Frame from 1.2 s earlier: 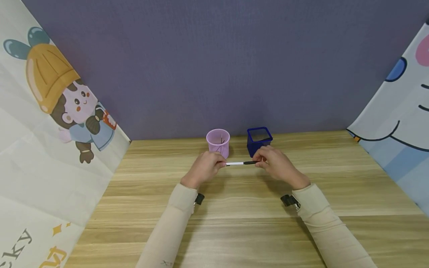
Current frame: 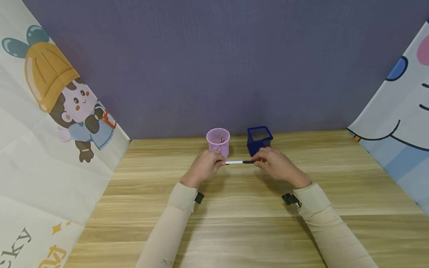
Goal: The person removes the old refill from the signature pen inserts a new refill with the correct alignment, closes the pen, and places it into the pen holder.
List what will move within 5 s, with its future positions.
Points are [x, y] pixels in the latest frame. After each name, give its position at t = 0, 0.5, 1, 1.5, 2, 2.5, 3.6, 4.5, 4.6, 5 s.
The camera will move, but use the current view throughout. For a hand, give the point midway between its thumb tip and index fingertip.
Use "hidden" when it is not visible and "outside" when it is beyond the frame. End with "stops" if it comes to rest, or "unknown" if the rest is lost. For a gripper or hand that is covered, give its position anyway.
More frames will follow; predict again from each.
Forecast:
white pen barrel: [232, 162] [232, 162] [233, 163] [233, 160] [232, 160] [230, 160] [228, 158] [225, 157] stops
black pen grip section: [251, 162] [252, 162] [252, 161] [253, 158] [254, 158] [255, 156] [257, 155] stops
left hand: [228, 164] [229, 164] [229, 164] [229, 162] [228, 162] [226, 161] [224, 159] stops
right hand: [256, 164] [256, 163] [258, 163] [260, 159] [260, 159] [261, 157] [263, 156] stops

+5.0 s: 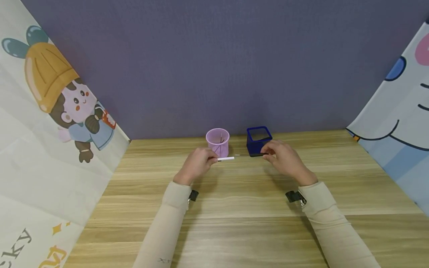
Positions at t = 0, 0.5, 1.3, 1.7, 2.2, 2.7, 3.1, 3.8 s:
white pen barrel: [223, 159] [227, 169] [228, 176] stops
black pen grip section: [258, 155] [259, 155] [256, 157] [255, 157] [255, 157] [254, 158] [251, 159] [249, 162]
thin black pen refill: [248, 155] [248, 155] [246, 157] [245, 157] [245, 158] [244, 159] [241, 161] [239, 163]
left hand: [219, 161] [224, 169] [225, 179] [225, 180] [226, 175] [231, 162] [234, 162] [236, 165]
right hand: [265, 155] [264, 156] [262, 158] [262, 158] [261, 159] [260, 159] [257, 161] [255, 162]

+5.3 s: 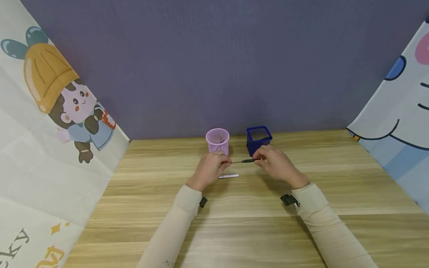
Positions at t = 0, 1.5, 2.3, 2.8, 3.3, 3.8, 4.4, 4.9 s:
thin black pen refill: [240, 162] [238, 161] [235, 159] [234, 159] [233, 159] [232, 163] [228, 167] [227, 169]
left hand: [233, 164] [230, 163] [228, 162] [227, 161] [225, 161] [225, 165] [223, 168] [221, 170]

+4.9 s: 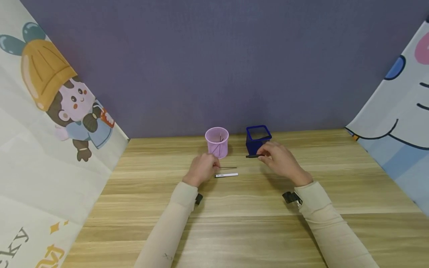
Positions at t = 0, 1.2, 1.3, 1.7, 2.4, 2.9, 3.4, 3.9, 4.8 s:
thin black pen refill: [217, 147] [217, 147] [217, 147] hidden hidden hidden [214, 136] [210, 130] [218, 151]
left hand: [221, 169] [221, 164] [220, 161] [219, 143] [225, 138] [225, 136] [215, 126] [202, 130] [209, 155]

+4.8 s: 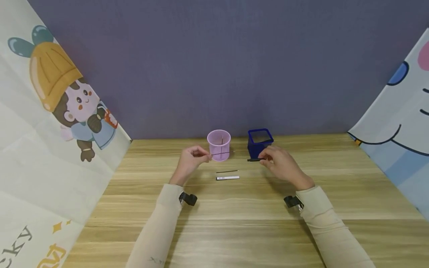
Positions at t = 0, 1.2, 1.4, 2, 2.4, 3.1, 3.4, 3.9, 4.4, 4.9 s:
thin black pen refill: [220, 153] [226, 159] [227, 160] [230, 161] [231, 161] [233, 163] [234, 163] stops
left hand: [211, 157] [217, 161] [217, 162] [220, 163] [221, 163] [223, 165] [223, 165] [224, 165] stops

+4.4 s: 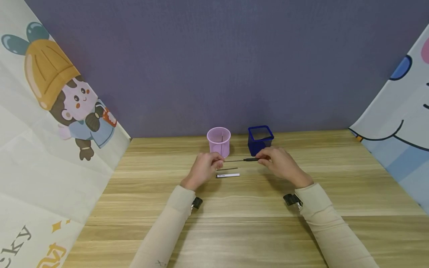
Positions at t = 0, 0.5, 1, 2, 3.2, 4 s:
left hand: [225, 164] [227, 164] [228, 165] [230, 166] [231, 166] [228, 176]

